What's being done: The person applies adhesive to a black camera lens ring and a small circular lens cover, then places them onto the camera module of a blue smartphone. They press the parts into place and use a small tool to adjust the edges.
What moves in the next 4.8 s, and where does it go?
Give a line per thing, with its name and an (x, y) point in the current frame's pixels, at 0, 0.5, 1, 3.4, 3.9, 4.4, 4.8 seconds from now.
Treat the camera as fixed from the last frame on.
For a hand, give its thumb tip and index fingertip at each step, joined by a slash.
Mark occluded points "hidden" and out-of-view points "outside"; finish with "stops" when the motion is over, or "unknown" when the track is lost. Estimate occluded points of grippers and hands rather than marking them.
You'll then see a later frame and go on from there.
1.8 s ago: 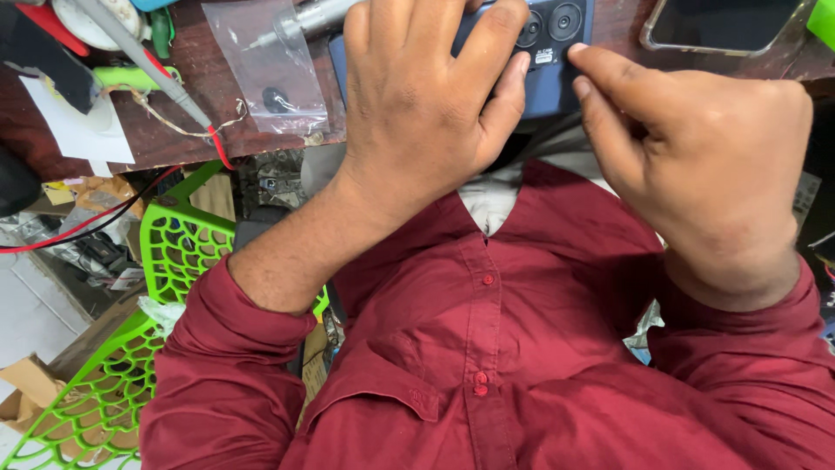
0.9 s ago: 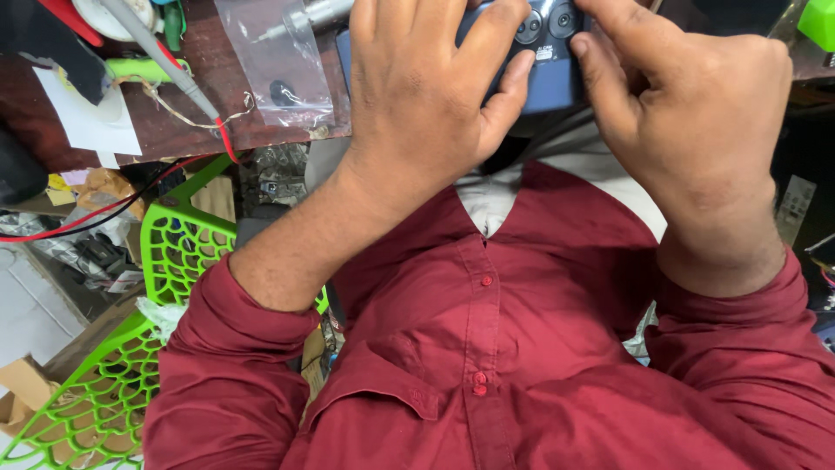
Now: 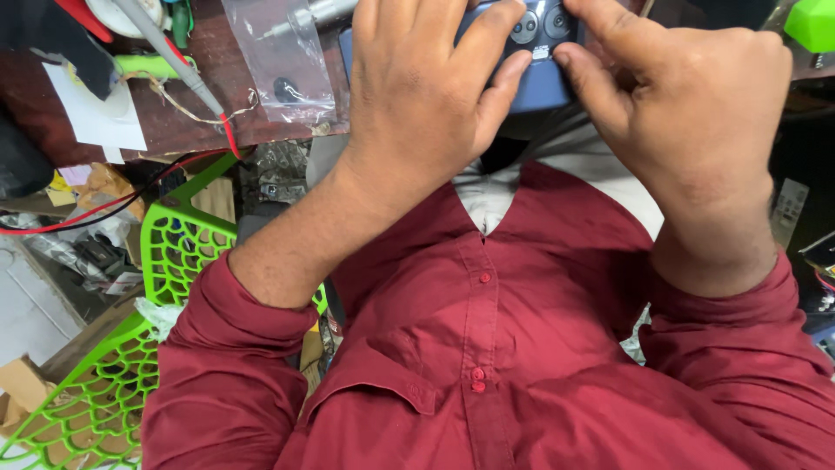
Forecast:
small clear plastic bag: (279, 59) (279, 59) hidden (312, 85) (322, 90) (325, 77) (337, 90)
round black single-hole lens ring: (284, 90) (284, 90) hidden hidden hidden (426, 58) (375, 93)
right hand: (573, 55)/(580, 4) (584, 46)/(585, 1) (613, 39)/outside (344, 62)/(344, 61) (345, 52)/(345, 46) (445, 39)/(450, 48) (396, 82)/(398, 74)

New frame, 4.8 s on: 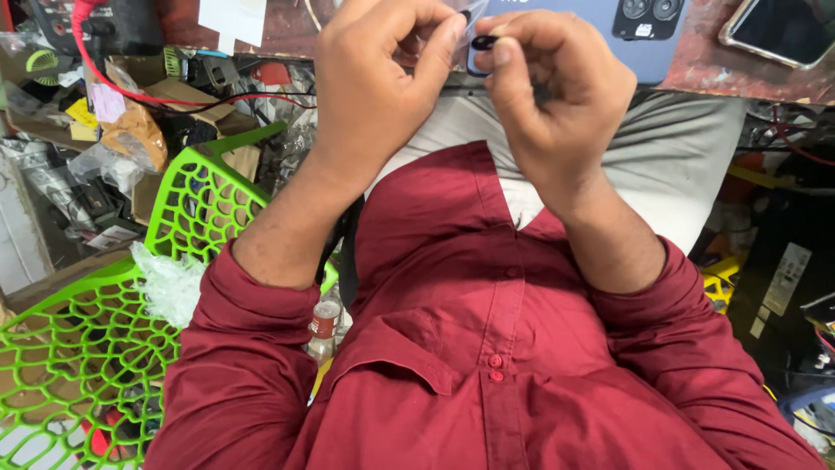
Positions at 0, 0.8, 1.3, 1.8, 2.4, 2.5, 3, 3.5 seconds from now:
small clear plastic bag: (457, 26) (487, 17) (473, 32) outside outside outside outside outside
round black single-hole lens ring: (484, 42) (499, 23) outside (510, 16) (516, 36) stops
small black two-hole lens cover: (465, 17) hidden hidden hidden hidden hidden (609, 66) (572, 102)
left hand: (458, 23)/(446, 21) (479, 27)/(466, 30) (493, 66)/(486, 71) (420, 22)/(415, 11) (390, 13)/outside (394, 11)/(392, 2) (558, 93)/(552, 37) (560, 122)/(558, 89)
right hand: (503, 38)/(506, 32) (518, 21)/(525, 14) (526, 4)/(532, 1) outside/(578, 10) (542, 2)/(556, 16) (548, 0)/(567, 21) (634, 68)/(623, 98) (589, 99)/(595, 111)

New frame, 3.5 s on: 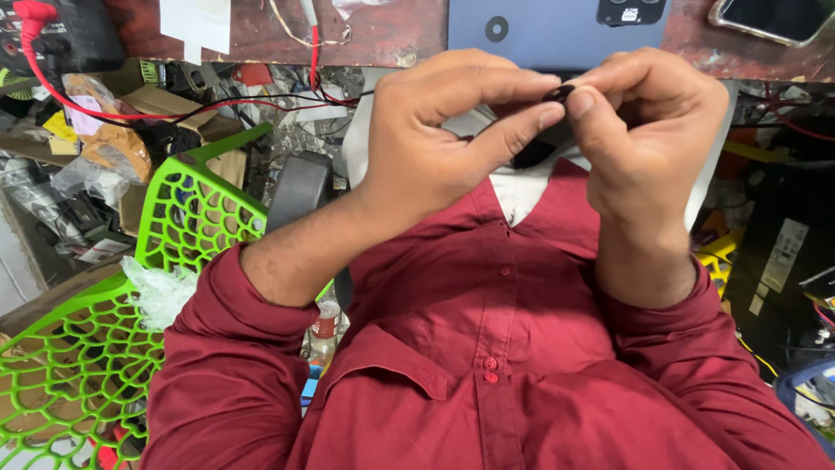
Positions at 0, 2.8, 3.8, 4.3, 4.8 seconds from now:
small black two-hole lens cover: (560, 94) (520, 123) (546, 186) (559, 218) (556, 215)
white adhesive tube: hidden hidden (604, 77) (651, 102) (645, 101)
silver and black adhesive tube cap: hidden hidden (565, 204) (575, 263) (573, 257)
left hand: (547, 117)/(544, 83) (538, 143)/(523, 95) (509, 180)/(543, 111) (540, 230)/(540, 182) (542, 224)/(539, 180)
right hand: (576, 89)/(583, 102) outside (548, 149)/(581, 52) (595, 216)/(602, 86) (597, 213)/(599, 83)

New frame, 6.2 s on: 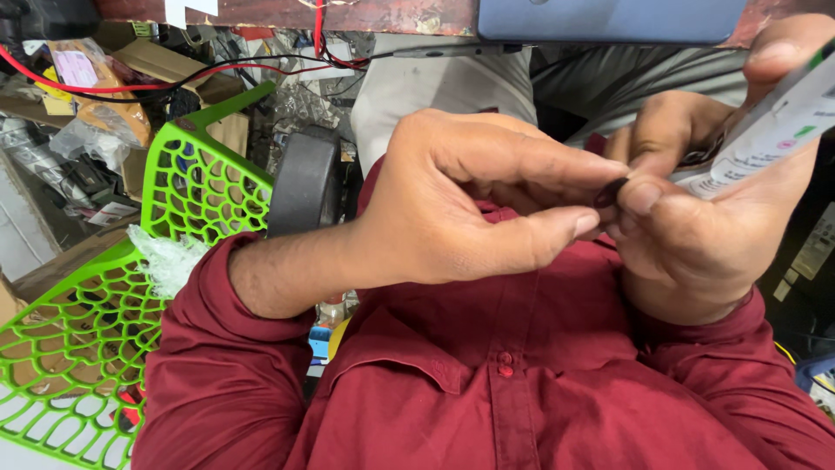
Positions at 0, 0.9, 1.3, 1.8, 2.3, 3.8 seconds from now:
small black two-hole lens cover: (609, 193) (608, 176) (611, 153) (606, 174) (600, 200) hidden
white adhesive tube: (770, 133) (764, 121) (762, 163) (763, 105) (791, 96) hidden
silver and black adhesive tube cap: hidden hidden hidden (591, 194) (586, 147) (554, 129)
left hand: (574, 223)/(598, 182) (585, 227)/(605, 151) (580, 183)/(594, 120) (549, 170)/(586, 107) (598, 230)/(603, 189) (531, 123)/(563, 99)
right hand: (635, 187)/(763, 74) (636, 168)/(747, 78) (631, 161)/(775, 88) (669, 134)/(767, 52) (825, 89)/(812, 45) outside/(804, 24)

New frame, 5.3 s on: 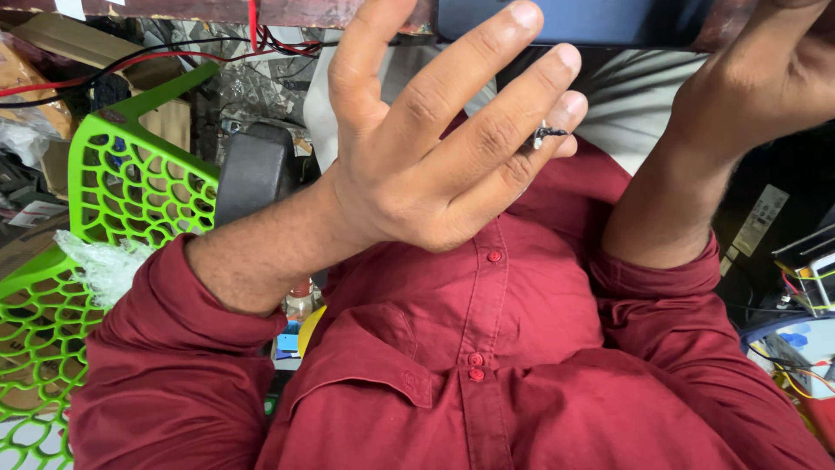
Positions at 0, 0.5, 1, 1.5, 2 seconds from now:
right hand: outside/(727, 22) outside/(728, 29) outside/(722, 34) outside/(718, 37) outside/(743, 7)

